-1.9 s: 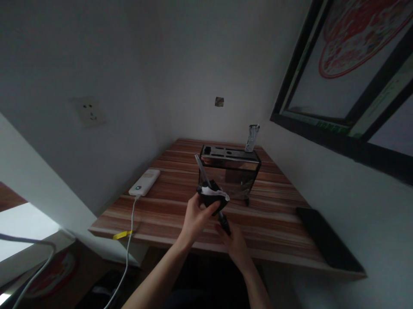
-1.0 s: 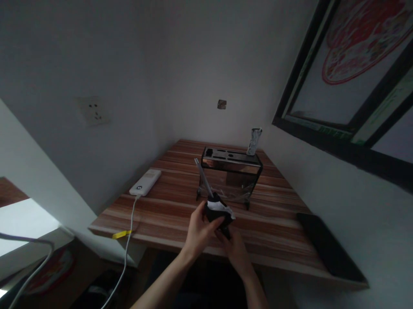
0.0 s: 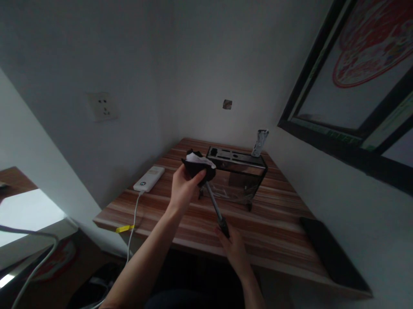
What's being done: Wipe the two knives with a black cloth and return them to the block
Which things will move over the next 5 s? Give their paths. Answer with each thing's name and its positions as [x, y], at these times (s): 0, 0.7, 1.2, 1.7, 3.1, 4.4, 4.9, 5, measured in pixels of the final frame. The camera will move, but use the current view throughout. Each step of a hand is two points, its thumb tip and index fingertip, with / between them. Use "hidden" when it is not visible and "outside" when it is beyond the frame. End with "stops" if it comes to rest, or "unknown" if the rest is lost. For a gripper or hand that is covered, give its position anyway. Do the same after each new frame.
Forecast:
black cloth with white patch: [199, 167] [196, 153] [211, 182] [221, 205] [206, 180] [215, 180] [223, 202] [224, 204]
black-handled knife sharpening steel: [214, 201] [214, 198] [217, 199] [214, 190] [213, 199] [221, 198] [218, 187] [219, 187]
left hand: [206, 171]/[201, 164] [204, 160]/[201, 155] [217, 188]/[212, 179] [224, 213]/[220, 199] [211, 185]/[205, 176] [221, 185]/[217, 180] [227, 208]/[222, 201] [227, 210]/[223, 202]

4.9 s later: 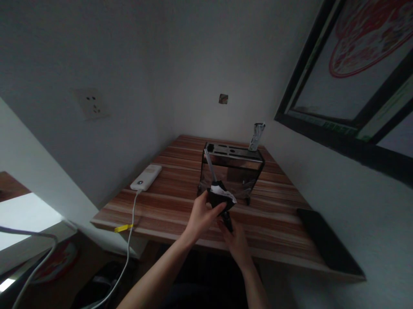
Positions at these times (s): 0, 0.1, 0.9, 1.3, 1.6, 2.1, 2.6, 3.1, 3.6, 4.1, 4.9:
black cloth with white patch: [221, 197] [222, 199] [221, 201] [220, 199] [214, 187] [202, 163] [198, 148] [192, 151] [216, 185] [226, 202] [218, 199]
black-handled knife sharpening steel: [216, 183] [216, 183] [213, 185] [214, 183] [214, 190] [215, 192] [216, 191] [213, 193] [217, 188] [221, 186] [212, 185]
left hand: [225, 203]/[220, 196] [226, 205]/[221, 197] [225, 208]/[219, 195] [224, 205]/[219, 195] [219, 193]/[213, 183] [208, 168]/[203, 161] [204, 151]/[201, 147] [200, 155]/[198, 153] [220, 190]/[216, 184] [229, 208]/[225, 198] [223, 205]/[216, 196]

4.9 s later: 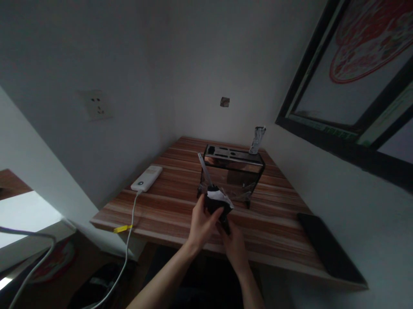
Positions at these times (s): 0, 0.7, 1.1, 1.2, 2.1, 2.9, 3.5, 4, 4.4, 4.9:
black cloth with white patch: [218, 202] [201, 172] [187, 153] [188, 152] [214, 188] [219, 210] [209, 194] [192, 162] [187, 150] [205, 170]
black-handled knife sharpening steel: [212, 187] [213, 198] [211, 198] [212, 198] [217, 194] [210, 193] [210, 199] [210, 199] [211, 197] [217, 199]
left hand: [223, 208]/[216, 198] [207, 177]/[200, 169] [195, 157]/[192, 152] [195, 156]/[192, 150] [219, 194]/[216, 186] [223, 216]/[216, 203] [214, 200]/[208, 191] [198, 167]/[194, 160] [194, 154]/[193, 149] [211, 175]/[207, 169]
right hand: [217, 223]/[215, 218] [216, 225]/[215, 220] [216, 225]/[214, 223] [215, 226]/[213, 224] [218, 224]/[216, 222] [218, 227]/[215, 221] [214, 227]/[212, 223] [215, 227]/[212, 224] [215, 227]/[213, 224] [216, 226]/[214, 227]

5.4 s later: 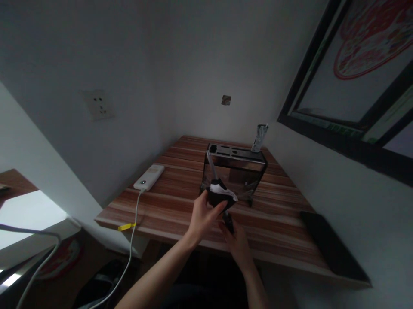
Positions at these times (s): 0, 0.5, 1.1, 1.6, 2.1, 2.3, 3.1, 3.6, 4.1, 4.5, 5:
black cloth with white patch: [221, 196] [224, 204] [217, 193] [205, 169] [195, 150] [191, 149] [214, 179] [223, 199] [222, 204] [220, 204] [213, 190]
black-handled knife sharpening steel: [218, 184] [217, 187] [215, 192] [218, 197] [216, 196] [215, 196] [222, 196] [219, 183] [216, 187] [213, 188] [214, 194]
left hand: [225, 201]/[220, 196] [227, 211]/[221, 198] [220, 199]/[216, 190] [211, 175]/[205, 166] [201, 153]/[198, 149] [198, 152]/[195, 148] [219, 182]/[215, 175] [226, 204]/[222, 197] [226, 211]/[220, 197] [224, 209]/[219, 199] [216, 195]/[211, 186]

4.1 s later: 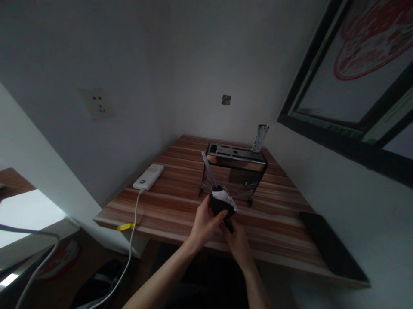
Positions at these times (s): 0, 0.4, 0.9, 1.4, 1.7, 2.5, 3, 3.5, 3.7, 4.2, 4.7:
black cloth with white patch: [223, 204] [220, 204] [213, 190] [200, 163] [192, 153] [205, 168] [221, 199] [222, 206] [220, 209] [217, 201] [206, 180]
black-handled knife sharpening steel: [216, 187] [213, 187] [214, 194] [215, 197] [214, 197] [218, 196] [216, 186] [213, 188] [212, 192] [212, 189] [215, 198]
left hand: [226, 211]/[220, 197] [224, 209]/[219, 199] [216, 195]/[212, 186] [205, 168]/[200, 161] [198, 156]/[196, 150] [211, 173]/[207, 167] [224, 206]/[221, 198] [224, 213]/[218, 199] [224, 213]/[218, 200] [223, 208]/[217, 196] [212, 186]/[207, 176]

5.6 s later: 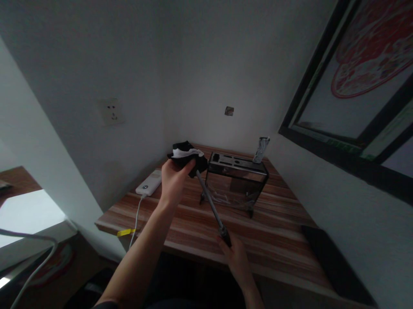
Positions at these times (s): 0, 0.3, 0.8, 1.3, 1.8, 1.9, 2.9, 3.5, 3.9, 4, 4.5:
black cloth with white patch: [188, 158] [168, 148] [191, 176] [212, 208] [216, 217] stops
black-handled knife sharpening steel: [212, 204] [212, 205] [218, 207] [229, 205] [263, 188] [266, 181] [270, 113] [257, 122] [257, 125] [259, 125] [255, 128]
left hand: [194, 160]/[191, 152] [175, 147]/[174, 141] [192, 179]/[193, 176] [211, 206]/[217, 199] [214, 213]/[220, 207] stops
right hand: [217, 236]/[215, 232] [217, 238]/[216, 233] [219, 238]/[217, 238] [224, 235]/[222, 237] [265, 216]/[267, 213] [265, 216]/[267, 213] [300, 62]/[302, 74] [270, 83]/[277, 87] [273, 87]/[278, 90] [269, 91]/[277, 92] [267, 93]/[273, 96]

